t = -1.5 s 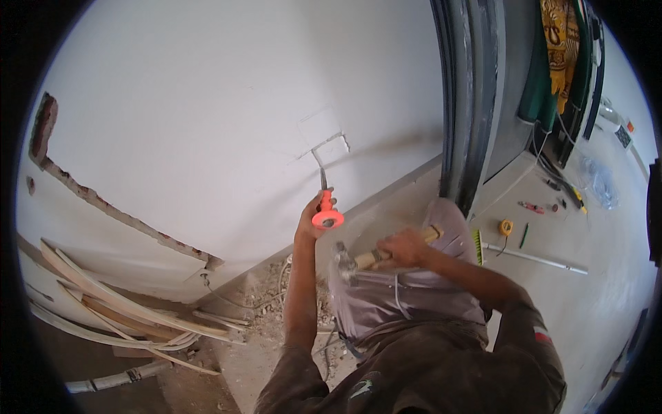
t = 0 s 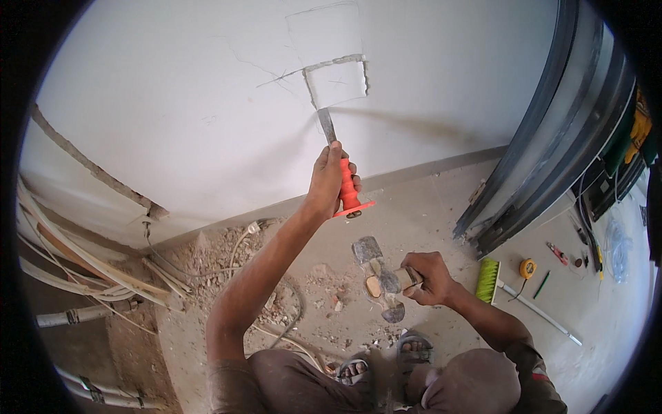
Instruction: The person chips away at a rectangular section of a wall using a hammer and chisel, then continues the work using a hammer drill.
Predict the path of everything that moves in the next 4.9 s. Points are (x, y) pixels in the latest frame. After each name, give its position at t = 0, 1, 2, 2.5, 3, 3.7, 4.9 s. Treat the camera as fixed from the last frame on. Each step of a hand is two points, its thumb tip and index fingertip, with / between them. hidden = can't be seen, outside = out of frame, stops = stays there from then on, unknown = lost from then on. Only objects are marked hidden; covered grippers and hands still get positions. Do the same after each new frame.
chisel with orange handle: (343, 174) (338, 169) (348, 165) (345, 163) (347, 163) (353, 162) (359, 162)
wooden-handled hammer: (395, 280) (399, 294) (402, 279) (396, 248) (402, 265) (410, 276) (407, 258)
left hand: (337, 142)/(347, 157) (336, 140)/(341, 157) (345, 137)/(351, 153) (344, 136)/(350, 153) (344, 136)/(349, 152) (351, 135)/(356, 151) (360, 136)/(363, 151)
right hand: (399, 294)/(406, 273) (405, 295)/(408, 268) (404, 296)/(417, 273) (402, 260)/(411, 237) (403, 264)/(410, 234) (416, 288)/(420, 255) (412, 274)/(425, 252)

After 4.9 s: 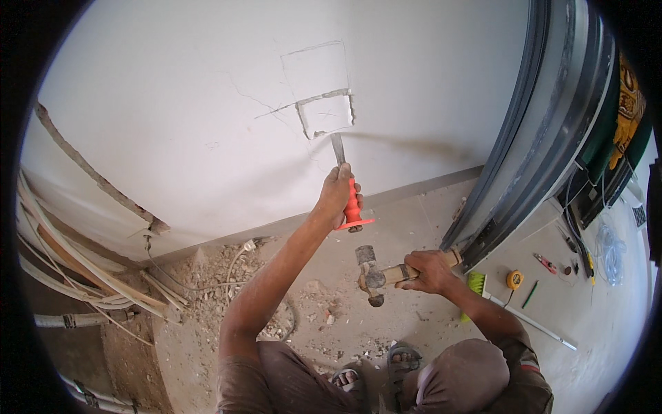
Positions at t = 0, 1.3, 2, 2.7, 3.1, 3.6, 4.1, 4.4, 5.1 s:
chisel with orange handle: (348, 187) (358, 189) (358, 183) (355, 183) (362, 182) (367, 180) (353, 217) (310, 248) (311, 275)
wooden-handled hammer: (393, 274) (388, 284) (391, 258) (390, 270) (396, 277) (401, 280) (397, 280) (409, 296) (413, 292)
left hand: (348, 163)/(351, 177) (356, 165)/(359, 178) (355, 158)/(359, 173) (353, 162)/(358, 175) (360, 159)/(365, 174) (361, 155)/(366, 170) (358, 221)/(348, 218) (312, 255)/(308, 249) (310, 278)/(308, 273)
right hand: (397, 289)/(410, 269) (393, 296)/(405, 276) (396, 279)/(406, 257) (392, 283)/(404, 261) (397, 293)/(409, 273) (393, 274)/(406, 253) (397, 294)/(404, 298) (403, 312)/(413, 311) (421, 323)/(427, 315)

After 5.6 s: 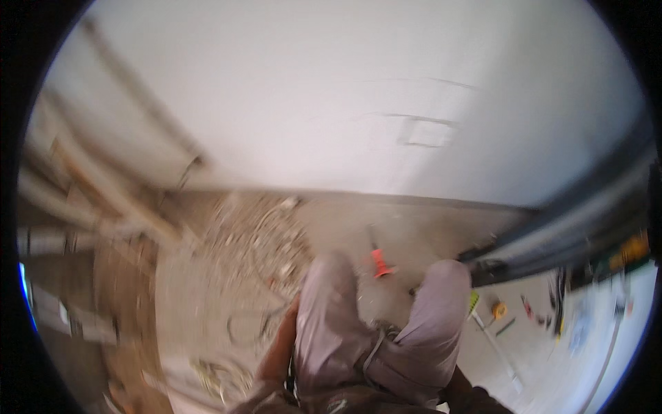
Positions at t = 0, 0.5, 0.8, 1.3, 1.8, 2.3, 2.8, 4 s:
left hand: (316, 297)/(321, 297) (331, 350)/(335, 347) (330, 357)/(334, 356) (302, 375)/(305, 374) outside outside (356, 412)/outside outside
right hand: (433, 324)/(433, 320) (491, 274)/(486, 267) (453, 256)/(454, 245) (433, 259)/(435, 253) (427, 249)/(429, 243) (393, 192)/(396, 190) (368, 191)/(373, 189) (351, 205)/(353, 197)

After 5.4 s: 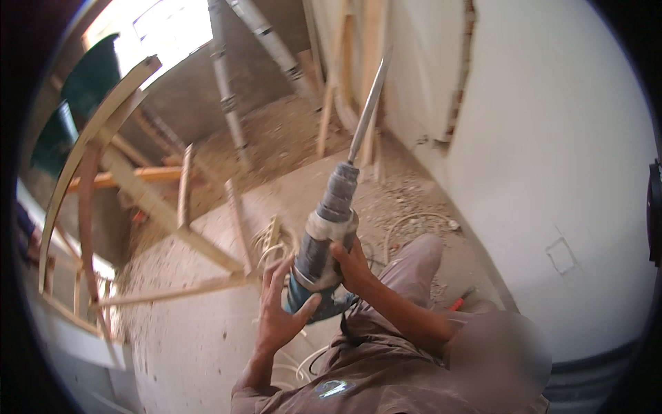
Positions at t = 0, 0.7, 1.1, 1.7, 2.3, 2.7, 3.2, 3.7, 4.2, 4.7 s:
chisel with orange handle: (458, 302) (458, 302) (458, 302) (458, 302) (458, 302) (459, 302) (422, 296) (412, 312) (418, 300) hidden
teal Makita hammer drill: (323, 254) (444, 283) (466, 277) (457, 281) (405, 262) (381, 280) (384, 284) (384, 287) (387, 285) (421, 299)
left hand: (313, 295)/(289, 257) (408, 267)/(424, 264) (449, 262)/(454, 248) (464, 284)/(465, 268) (393, 247)/(398, 245) (367, 268)/(366, 260) (374, 271)/(376, 265) (376, 270)/(380, 267) (378, 269)/(381, 271) (458, 281)/(467, 290)
right hand: (332, 245)/(327, 221) (461, 257)/(434, 231) (480, 296)/(491, 285) (436, 400)/(442, 402) (481, 346)/(486, 343) (445, 302)/(457, 302) (415, 305)/(426, 297) (402, 318)/(414, 319) (407, 312)/(416, 301) (468, 301)/(479, 303)

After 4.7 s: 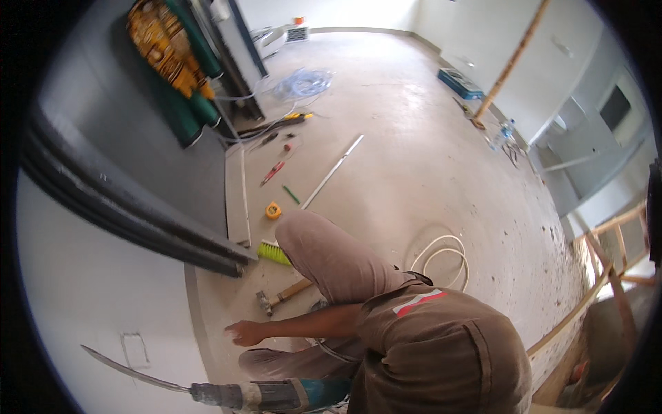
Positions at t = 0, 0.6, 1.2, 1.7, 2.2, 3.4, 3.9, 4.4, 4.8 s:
teal Makita hammer drill: (284, 394) (203, 374) (260, 253) (229, 312) (220, 329) (236, 335) (232, 334) (219, 321) (207, 309)
left hand: (243, 389)/(235, 369) (163, 385)/(153, 346) (195, 305)/(201, 262) (191, 343)/(193, 308) (187, 351)/(188, 321) (292, 370)/(285, 381) (204, 357)/(206, 320) (181, 347)/(186, 312) (172, 341)/(177, 305)
right hand: (235, 346)/(225, 337) (306, 326)/(258, 330) (368, 240)/(322, 231) (316, 310)/(272, 285) (308, 330)/(258, 299) (320, 334)/(274, 302) (313, 333)/(265, 300) (307, 318)/(257, 284) (301, 308)/(252, 278)

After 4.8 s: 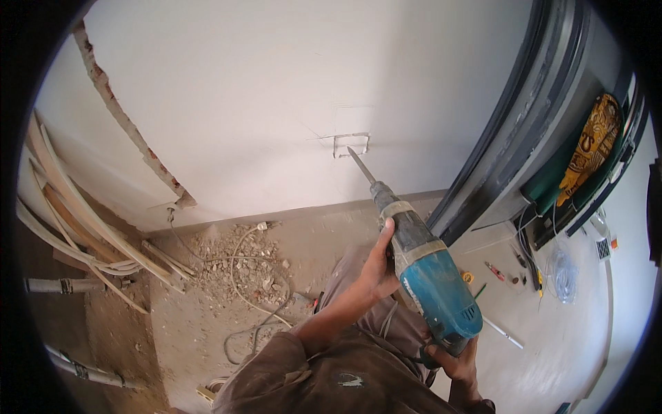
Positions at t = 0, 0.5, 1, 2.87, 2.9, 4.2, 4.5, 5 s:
teal Makita hammer drill: (424, 263) (435, 253) (453, 201) (445, 96) (445, 89) (480, 202) (479, 139) (460, 67)
left hand: (388, 220)/(416, 224) (392, 206)/(419, 210) (397, 165)/(434, 165) (367, 99)/(408, 89) (366, 96)/(407, 86) (414, 161)/(450, 166) (412, 116)/(448, 120) (399, 81)/(436, 83)
right hand: (431, 350)/(451, 304) (448, 338)/(458, 310) (501, 293)/(512, 238) (543, 140)/(520, 88) (543, 127)/(517, 80) (519, 287)/(532, 238) (562, 199)/(548, 151) (550, 84)/(523, 64)

